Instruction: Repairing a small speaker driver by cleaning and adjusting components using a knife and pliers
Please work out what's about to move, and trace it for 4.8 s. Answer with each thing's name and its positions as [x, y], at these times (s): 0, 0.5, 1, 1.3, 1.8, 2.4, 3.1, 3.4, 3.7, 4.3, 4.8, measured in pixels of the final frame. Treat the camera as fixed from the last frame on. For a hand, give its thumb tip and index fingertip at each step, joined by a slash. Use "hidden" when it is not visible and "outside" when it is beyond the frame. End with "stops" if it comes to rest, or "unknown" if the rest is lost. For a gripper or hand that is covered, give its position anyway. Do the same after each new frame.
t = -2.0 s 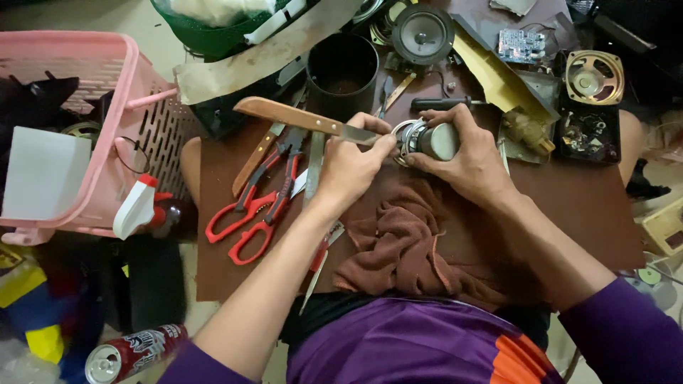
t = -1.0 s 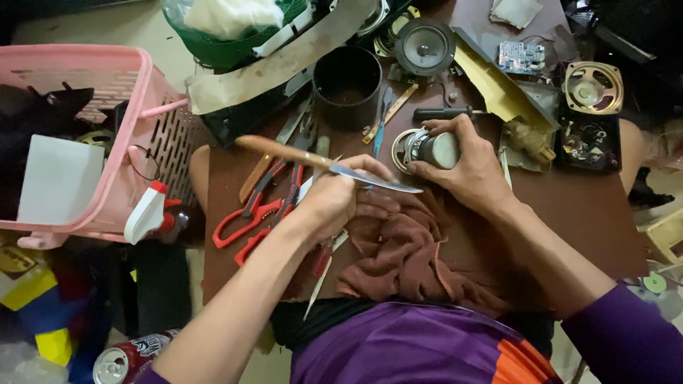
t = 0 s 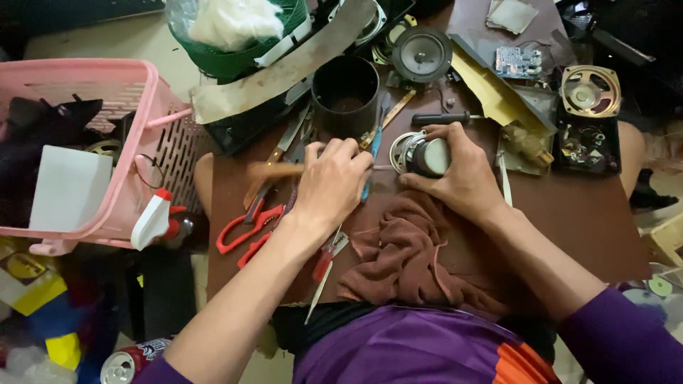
long knife with light wooden handle: [295, 170] [305, 199] hidden hidden hidden hidden hidden hidden hidden hidden hidden
left hand: [367, 172]/[364, 168] [368, 162]/[375, 163] [373, 170]/[376, 151] [387, 166]/[377, 152] [388, 166]/[386, 161] [393, 169]/[386, 159] [396, 170]/[382, 163] [388, 165]/[380, 165] [398, 167]/[388, 164] [394, 167]/[387, 161] [389, 169]/[386, 164]
right hand: [407, 183]/[430, 140] [403, 172]/[430, 137] [403, 169]/[433, 134] [401, 170]/[431, 133] [408, 172]/[429, 136] stops

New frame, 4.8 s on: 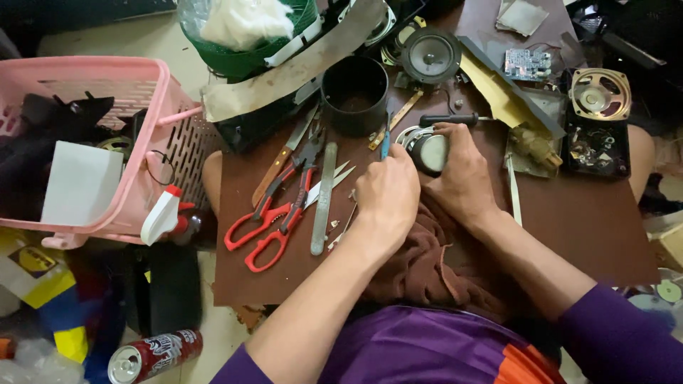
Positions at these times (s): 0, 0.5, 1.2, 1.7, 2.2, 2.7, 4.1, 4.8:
long knife with light wooden handle: hidden hidden [380, 280] hidden hidden hidden [376, 265] [377, 254]
left hand: [397, 168]/[393, 163] [395, 161]/[390, 156] [393, 166]/[389, 160] [395, 166]/[392, 161] [393, 168]/[391, 163] [397, 169]/[390, 158] [397, 168]/[389, 159] [397, 171]/[380, 166]

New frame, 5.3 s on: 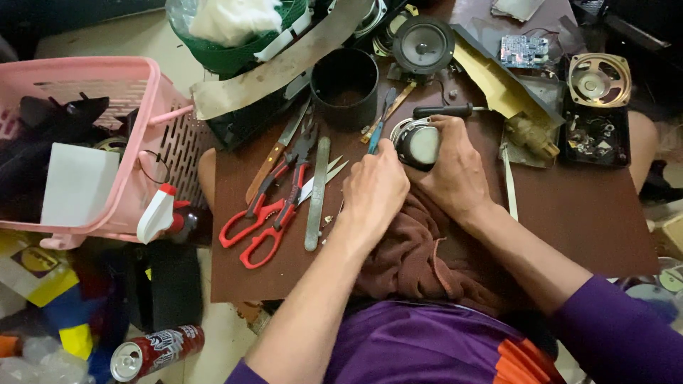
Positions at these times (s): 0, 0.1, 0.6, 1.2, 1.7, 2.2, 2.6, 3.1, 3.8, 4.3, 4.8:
long knife with light wooden handle: hidden hidden hidden [365, 274] [365, 266] [358, 275] [357, 275] [354, 276] [340, 241] [331, 216] [331, 216]
knife with brown riveted wooden handle: [277, 147] [277, 147] [277, 147] [277, 147] [277, 147] [277, 147] [277, 147] [277, 147] [277, 147] [294, 119] [288, 127]
left hand: [391, 164]/[387, 160] [388, 161]/[383, 161] [390, 168]/[382, 166] [394, 168]/[385, 168] [384, 164]/[381, 166] [386, 165]/[384, 169] [386, 168]/[383, 171] [387, 168]/[382, 169] [372, 172]/[364, 177] [298, 142]/[276, 135] [278, 139]/[278, 139]

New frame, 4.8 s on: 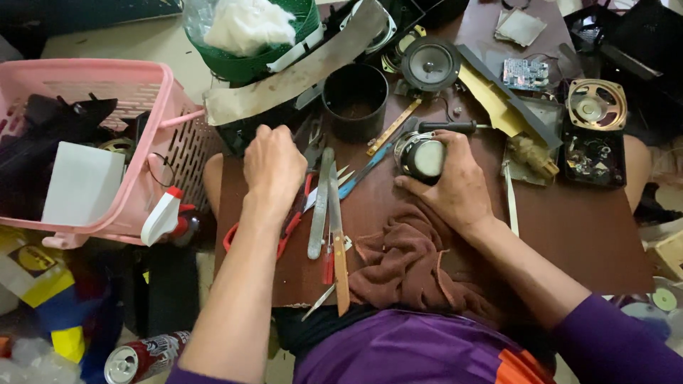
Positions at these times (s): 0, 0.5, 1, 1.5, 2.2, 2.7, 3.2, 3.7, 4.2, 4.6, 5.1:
knife with brown riveted wooden handle: [297, 134] [348, 173] [392, 157] [393, 156] [390, 158] hidden hidden hidden hidden hidden hidden
left hand: [287, 146]/[286, 146] [350, 184]/[346, 178] [392, 184]/[386, 177] [391, 190]/[387, 169] [399, 177]/[390, 180] [394, 167]/[383, 161] [405, 169]/[392, 162] stops
right hand: [403, 182]/[438, 140] [403, 182]/[437, 138] [409, 172]/[435, 138] stops

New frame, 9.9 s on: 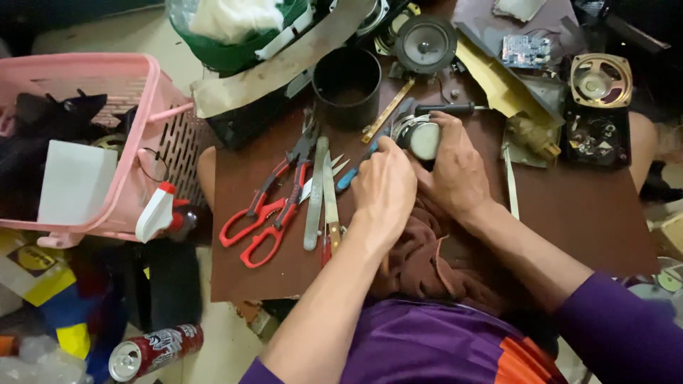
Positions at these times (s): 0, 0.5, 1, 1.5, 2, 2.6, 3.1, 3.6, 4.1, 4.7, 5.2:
knife with brown riveted wooden handle: hidden [389, 254] [390, 255] [386, 257] hidden hidden [386, 265] [384, 262] [382, 259] [378, 255] [374, 262]

